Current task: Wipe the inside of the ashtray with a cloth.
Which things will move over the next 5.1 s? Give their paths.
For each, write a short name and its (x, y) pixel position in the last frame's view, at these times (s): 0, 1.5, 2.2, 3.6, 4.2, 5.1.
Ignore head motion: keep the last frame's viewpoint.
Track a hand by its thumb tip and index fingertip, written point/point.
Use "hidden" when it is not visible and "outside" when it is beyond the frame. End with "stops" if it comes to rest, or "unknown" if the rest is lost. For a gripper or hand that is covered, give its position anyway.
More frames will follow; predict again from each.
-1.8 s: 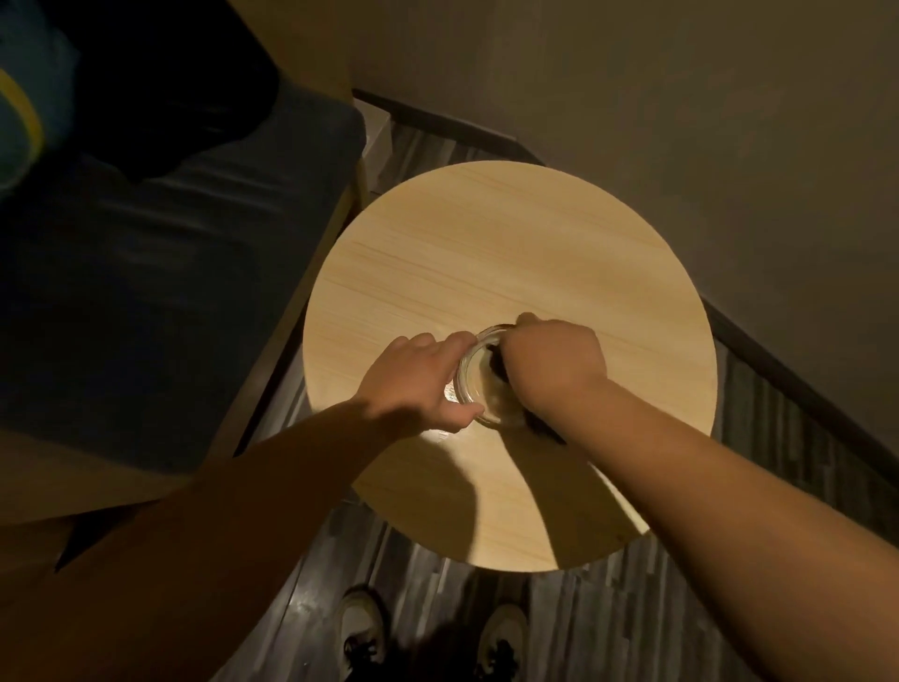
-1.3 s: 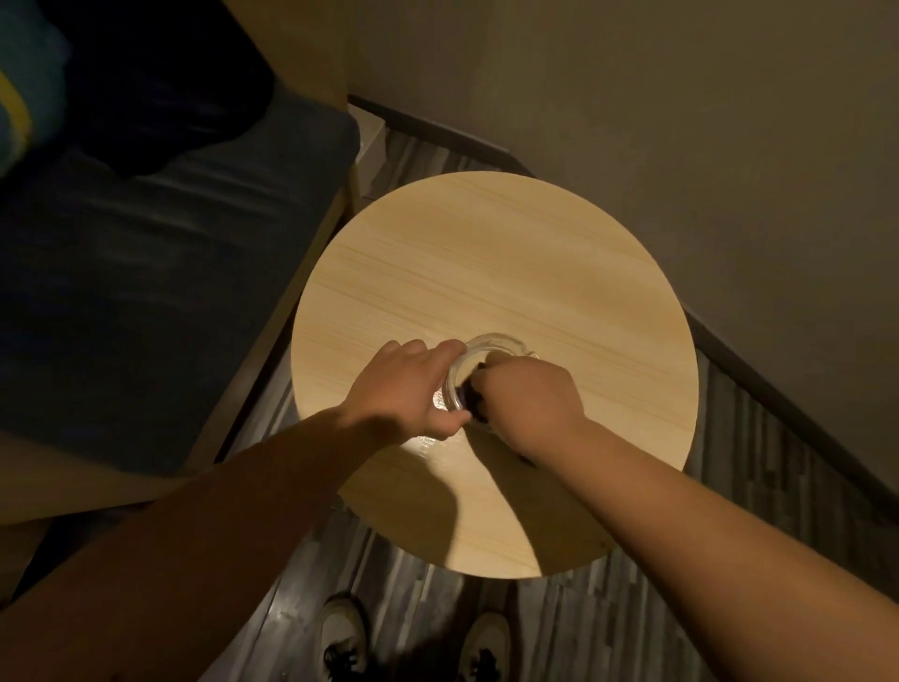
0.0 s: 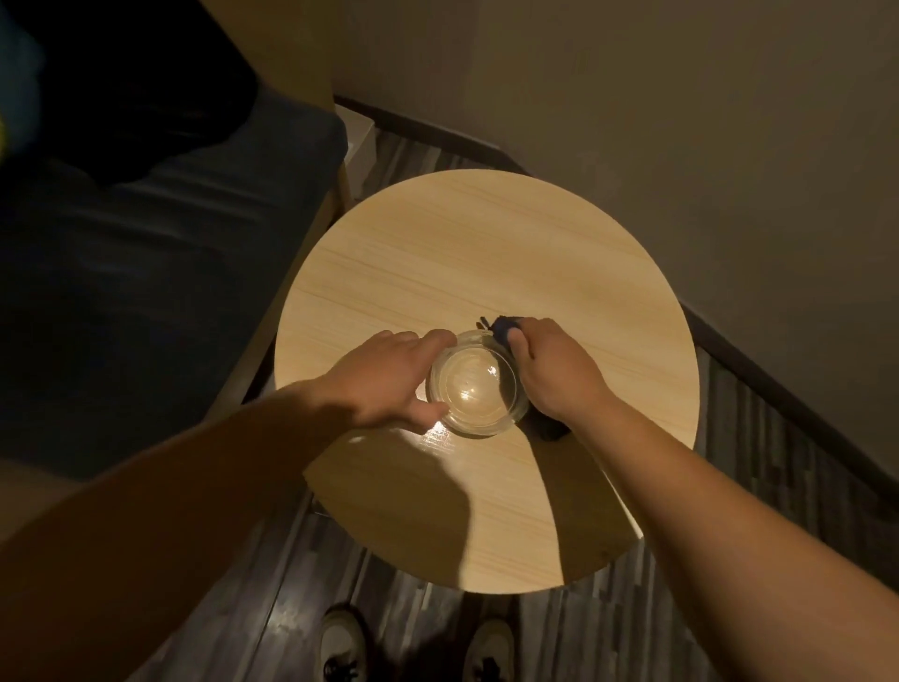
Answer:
clear glass ashtray: (478, 384) (477, 376) (475, 378) (469, 355) (470, 357) (468, 385)
dark blue cloth: (525, 374) (518, 413) (522, 400) (525, 372) (498, 406) (496, 372)
left hand: (451, 407)/(458, 342) (426, 370)/(423, 376) (456, 328)/(445, 318) (441, 325)/(432, 317) (443, 321)/(438, 308) (429, 355)/(424, 347)
right hand: (512, 324)/(508, 333) (528, 348)/(528, 359) (517, 340)/(518, 346) (515, 297)/(507, 318) (516, 341)/(519, 358) (460, 327)/(462, 319)

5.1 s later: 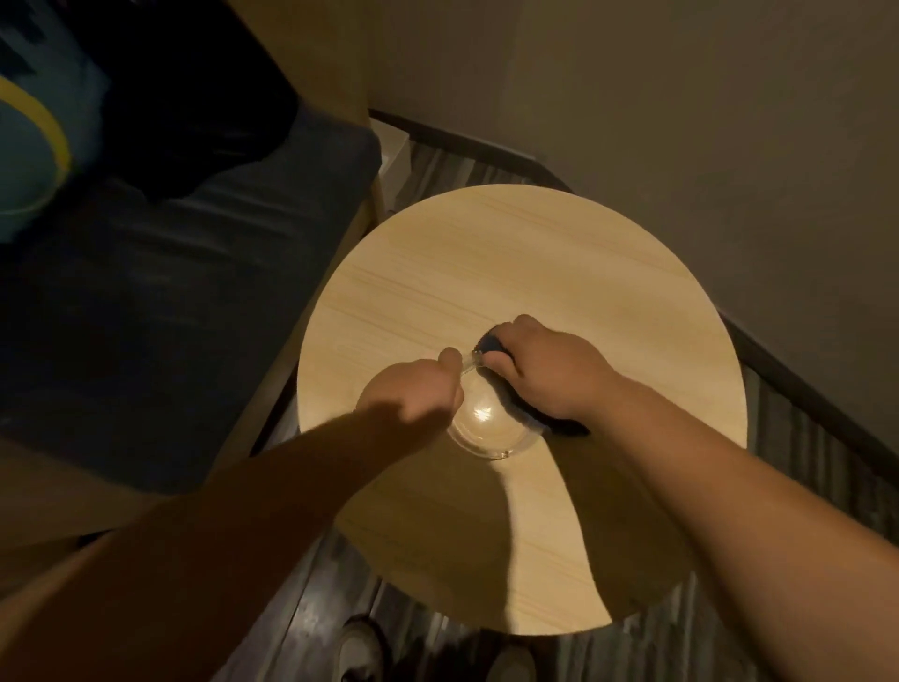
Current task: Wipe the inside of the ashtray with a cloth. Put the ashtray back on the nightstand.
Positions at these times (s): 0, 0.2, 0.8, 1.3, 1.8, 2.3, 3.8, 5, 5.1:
clear glass ashtray: (492, 406) (486, 408) (488, 409) (455, 403) stops
dark blue cloth: (520, 397) (518, 402) (522, 404) (531, 394) (604, 421) (719, 524) (599, 491) (615, 494) (615, 494)
left hand: (451, 375)/(446, 367) (472, 358)/(458, 353) (452, 376)/(443, 366) (420, 372)/(415, 362) (593, 427)/(605, 335) (653, 512)/(651, 473) (595, 544)/(553, 469) (428, 450)/(382, 347) (434, 459)/(393, 343)
right hand: (483, 348)/(487, 339) (495, 354)/(499, 341) (489, 353)/(493, 342) (543, 440)/(564, 408) (626, 423)/(612, 392) (769, 532)/(748, 515) (638, 552)/(632, 478) (464, 478)/(503, 365) (456, 475)/(497, 352)

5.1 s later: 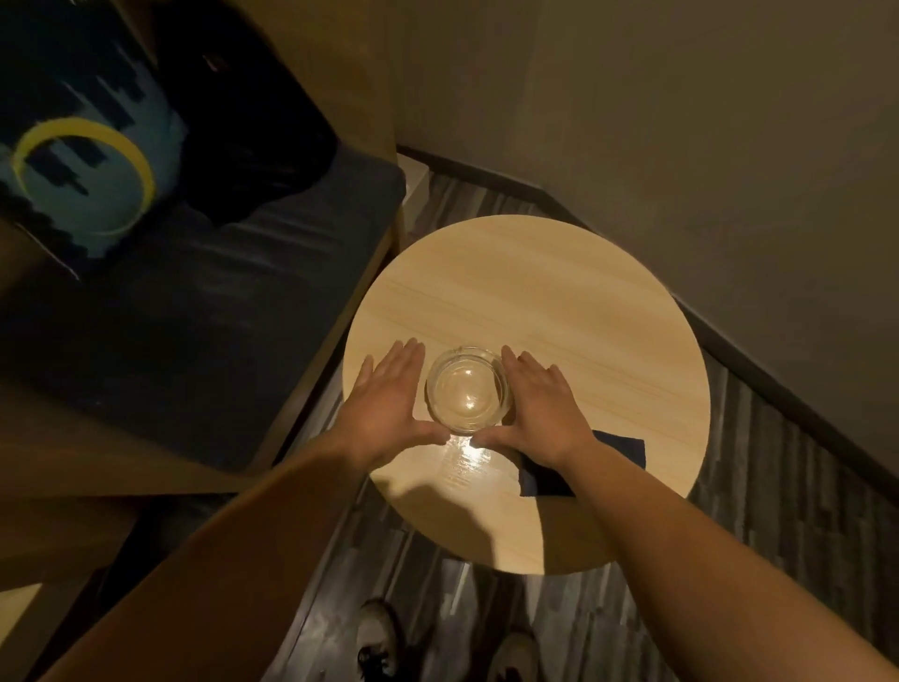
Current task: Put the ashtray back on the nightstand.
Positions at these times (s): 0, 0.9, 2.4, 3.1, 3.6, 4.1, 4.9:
clear glass ashtray: (468, 389) (439, 394) hidden hidden outside outside outside
left hand: (451, 430)/(420, 339) (438, 467)/(405, 333) unknown
right hand: (469, 442)/(502, 348) (443, 467)/(483, 327) unknown

